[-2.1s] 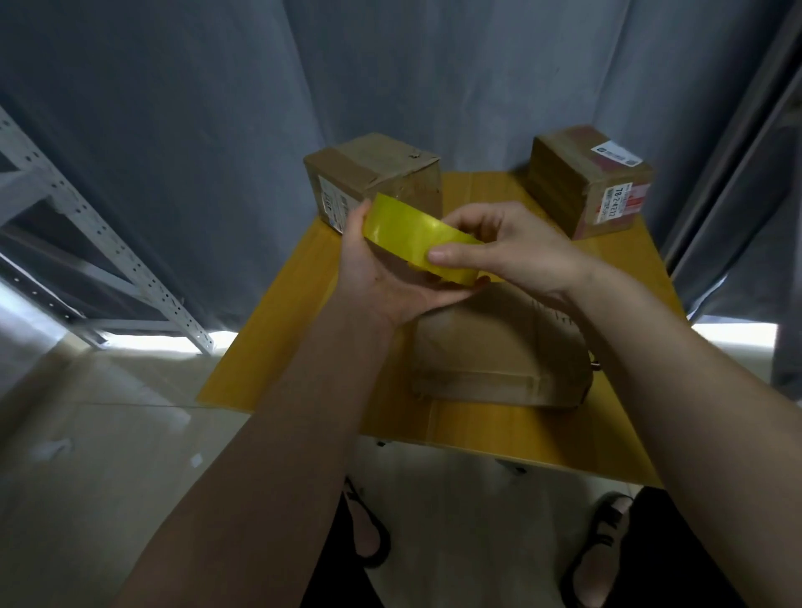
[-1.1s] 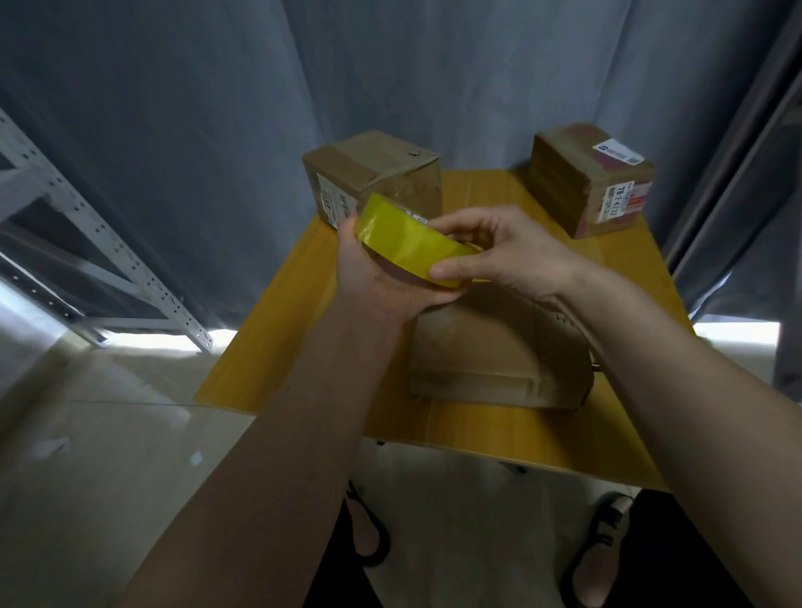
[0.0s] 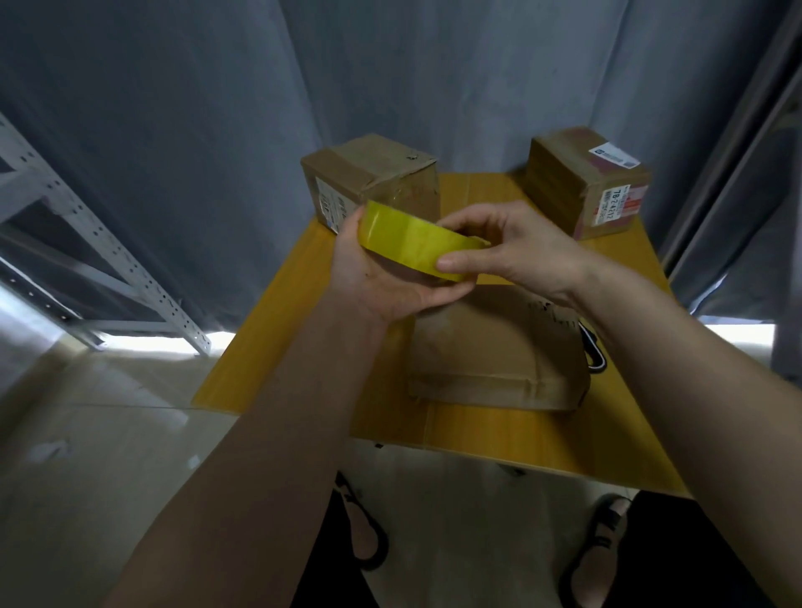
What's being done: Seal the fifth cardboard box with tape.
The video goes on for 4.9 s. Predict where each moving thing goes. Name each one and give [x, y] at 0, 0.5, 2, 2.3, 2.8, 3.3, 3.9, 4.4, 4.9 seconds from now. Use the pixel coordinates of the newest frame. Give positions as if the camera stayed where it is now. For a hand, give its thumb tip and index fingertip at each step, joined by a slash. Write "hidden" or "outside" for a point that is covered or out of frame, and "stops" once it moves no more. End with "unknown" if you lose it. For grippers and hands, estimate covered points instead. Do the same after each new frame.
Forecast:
yellow packing tape roll: [420, 242] [435, 220] [428, 222] [423, 227] [452, 229] [444, 247] [436, 249] stops
left hand: [378, 202]/[450, 227] [420, 205]/[405, 192] [421, 202]/[437, 201] [404, 184]/[428, 201] [420, 189]/[439, 229] [396, 160]/[422, 195] [413, 168]/[429, 196] [417, 171]/[429, 206] [425, 171]/[429, 214]
right hand: [436, 269]/[427, 241] [438, 190]/[444, 214] [440, 200]/[424, 194] [427, 208]/[419, 201] [425, 215]/[447, 140] [443, 246]/[443, 231] [437, 256]/[428, 243] [431, 268]/[423, 246] [429, 277]/[421, 246]

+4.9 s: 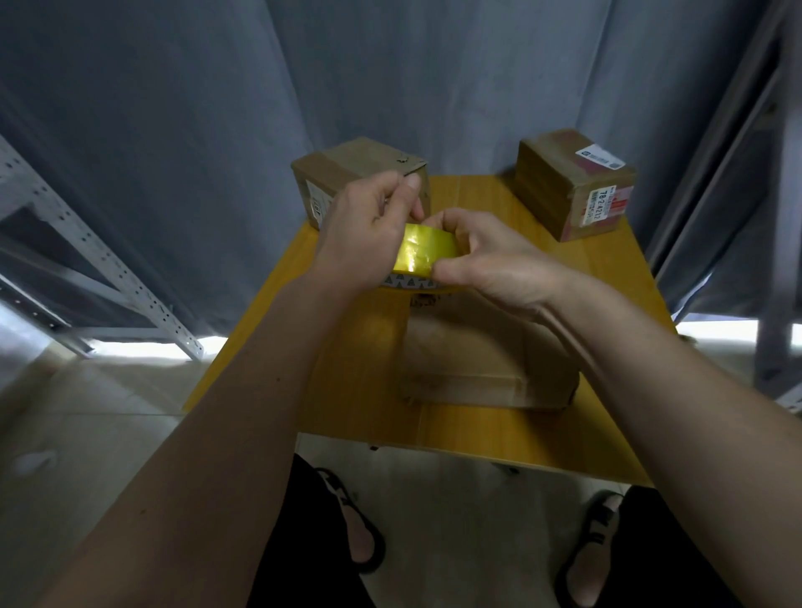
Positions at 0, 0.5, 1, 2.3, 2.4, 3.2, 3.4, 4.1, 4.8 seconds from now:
yellow packing tape roll: [421, 256] [418, 266] [420, 268] [467, 217] [468, 217] [475, 208] [485, 209] [481, 222] [491, 213]
left hand: [412, 175]/[417, 217] [412, 177]/[415, 225] [426, 179]/[421, 230] [443, 218]/[437, 202] [439, 217]/[434, 210] [432, 226]/[426, 208] [428, 231]/[428, 222] [426, 240]/[429, 236] [426, 219]/[433, 209]
right hand: [419, 279]/[410, 248] [419, 271]/[408, 252] [426, 271]/[413, 259] [438, 242]/[469, 220] [436, 245]/[471, 222] [430, 239]/[470, 222] [435, 244]/[472, 222] [434, 258]/[466, 220] [442, 247]/[475, 206]

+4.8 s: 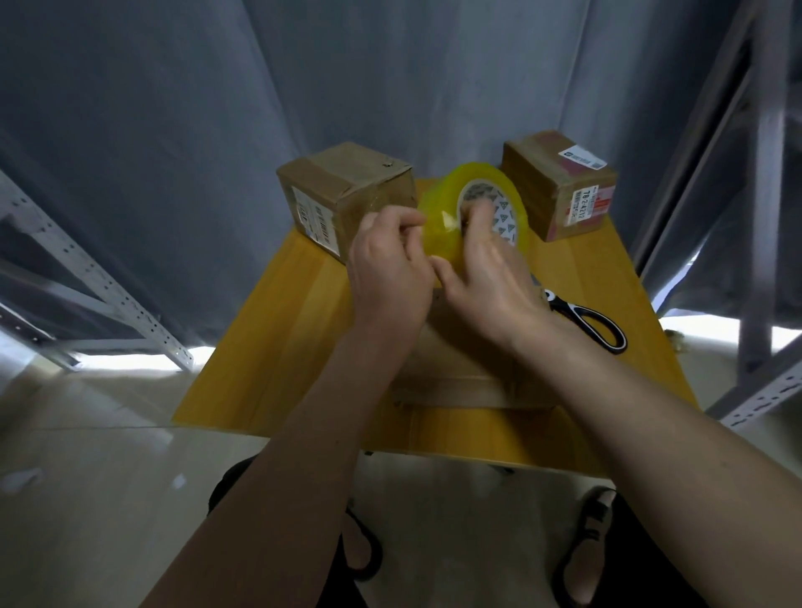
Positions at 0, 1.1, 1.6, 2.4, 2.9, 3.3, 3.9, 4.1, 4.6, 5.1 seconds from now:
yellow packing tape roll: [474, 216] [502, 168] [493, 228] [496, 247] [498, 254] [499, 254] [487, 256] [484, 257] [487, 255] [507, 245]
left hand: [410, 223]/[416, 213] [413, 192]/[415, 200] [356, 252]/[341, 263] [383, 290]/[376, 308] [397, 302]/[378, 326] [384, 287]/[381, 270] [478, 334]/[422, 282] [466, 337]/[437, 302] [477, 331]/[420, 292] [486, 334]/[434, 286]
right hand: [427, 250]/[458, 209] [501, 174]/[520, 163] [492, 237]/[505, 224] [513, 235]/[517, 232] [509, 255]/[520, 243] [501, 260]/[519, 249] [499, 256]/[517, 248] [499, 253]/[512, 251] [502, 261]/[511, 258] [525, 236]/[530, 225]

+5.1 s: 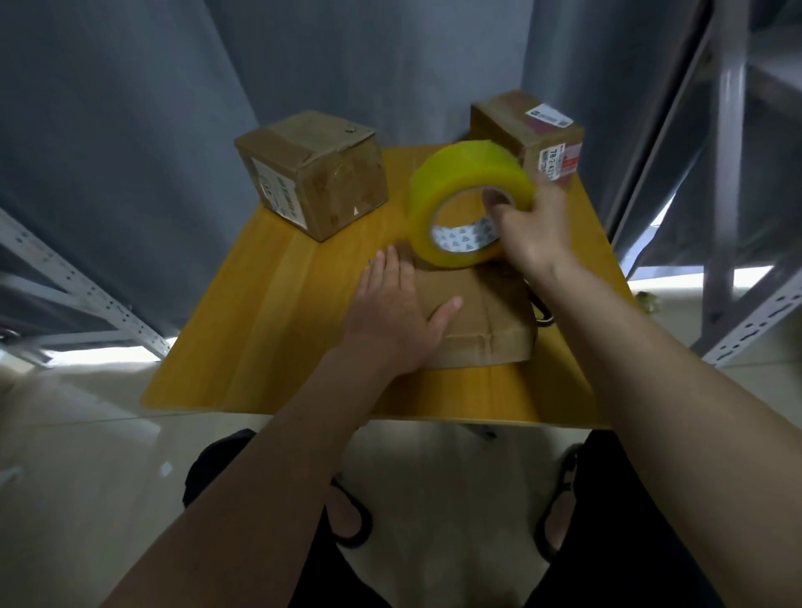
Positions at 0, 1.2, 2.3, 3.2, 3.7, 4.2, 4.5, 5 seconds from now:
yellow packing tape roll: [470, 204] [599, 245] [587, 257] [587, 254] [590, 251] [594, 182] [574, 135] [492, 97]
flat brown cardboard box: [456, 311] [456, 311] [456, 311] [456, 311] [457, 286] [489, 249] [482, 246] [468, 256]
left hand: [453, 295]/[401, 252] [453, 299]/[394, 233] [502, 286]/[449, 229] [522, 293]/[516, 233] [502, 352]/[503, 225] [525, 289]/[503, 145] [524, 273]/[471, 136] [501, 254]/[436, 175]
right hand: [487, 193]/[492, 183] [610, 219]/[625, 215] [611, 250]/[620, 231] [613, 246]/[629, 225] [615, 245]/[630, 238] [617, 180]/[640, 171] [558, 149]/[579, 141] [506, 116]/[511, 97]

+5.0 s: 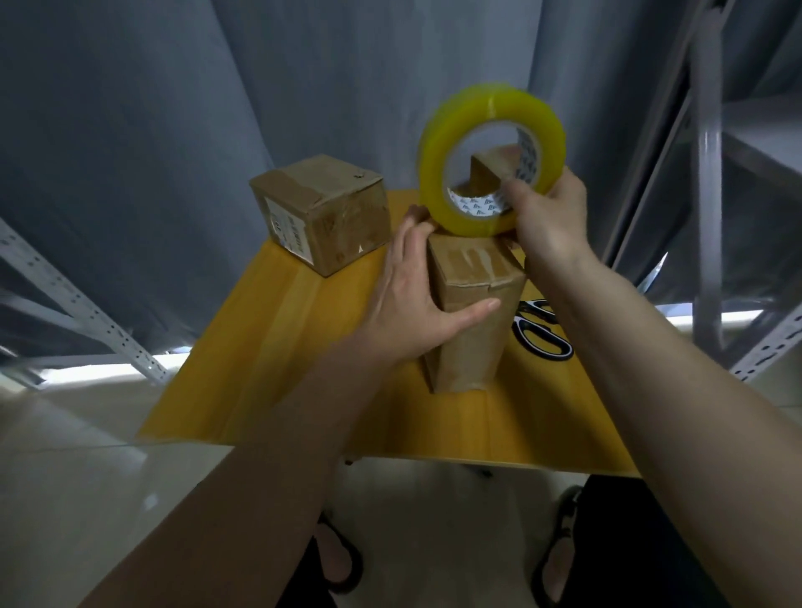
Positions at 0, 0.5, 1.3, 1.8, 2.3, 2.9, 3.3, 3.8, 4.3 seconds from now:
yellow packing tape roll: [491, 160] [538, 193] [482, 223] [403, 229] [436, 232] [440, 239] [439, 240] [474, 249] [471, 249]
flat brown cardboard box: [467, 307] [434, 305] [420, 315] [406, 328] [411, 314] [405, 315] [410, 316] [401, 312] [403, 314]
left hand: [498, 301]/[439, 225] [451, 305]/[400, 233] [422, 237]/[380, 229] [370, 282]/[352, 261] [364, 277]/[350, 247] [354, 259]/[366, 281] [366, 265]/[368, 287] [357, 266]/[358, 289] [371, 281]/[366, 295]
right hand: [503, 178]/[508, 161] [550, 199]/[557, 176] [496, 227]/[508, 199] [401, 247]/[421, 240] [444, 243]/[457, 230] [441, 253]/[459, 236] [453, 239]/[455, 236] [486, 240]/[491, 257] [466, 262]/[478, 264]

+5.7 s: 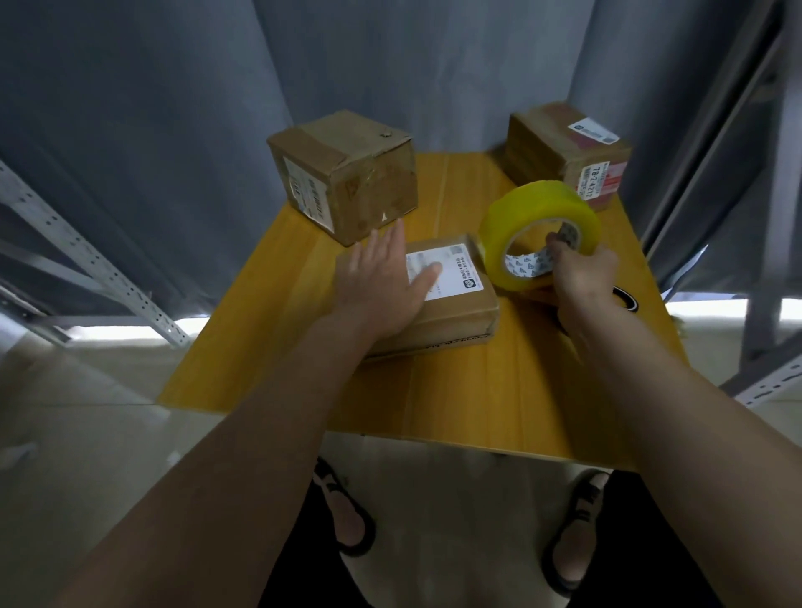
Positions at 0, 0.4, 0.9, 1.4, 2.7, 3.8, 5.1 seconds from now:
yellow packing tape roll: [538, 237] [533, 244] [533, 242] [548, 126] [511, 200] [498, 211] [500, 238]
flat brown cardboard box: [420, 296] [420, 296] [417, 292] [454, 258] [434, 282] [431, 278] [430, 286]
left hand: [432, 262]/[398, 215] [474, 325]/[424, 231] [492, 327]/[461, 226] [531, 265]/[454, 143] [470, 268]/[417, 212] [486, 249]/[458, 168] [499, 248]/[483, 201]
right hand: [550, 233]/[556, 238] [548, 233]/[559, 235] [535, 250]/[556, 241] [522, 165]/[525, 162] [499, 218]/[502, 226] [494, 222]/[514, 218] [566, 302]/[582, 290]

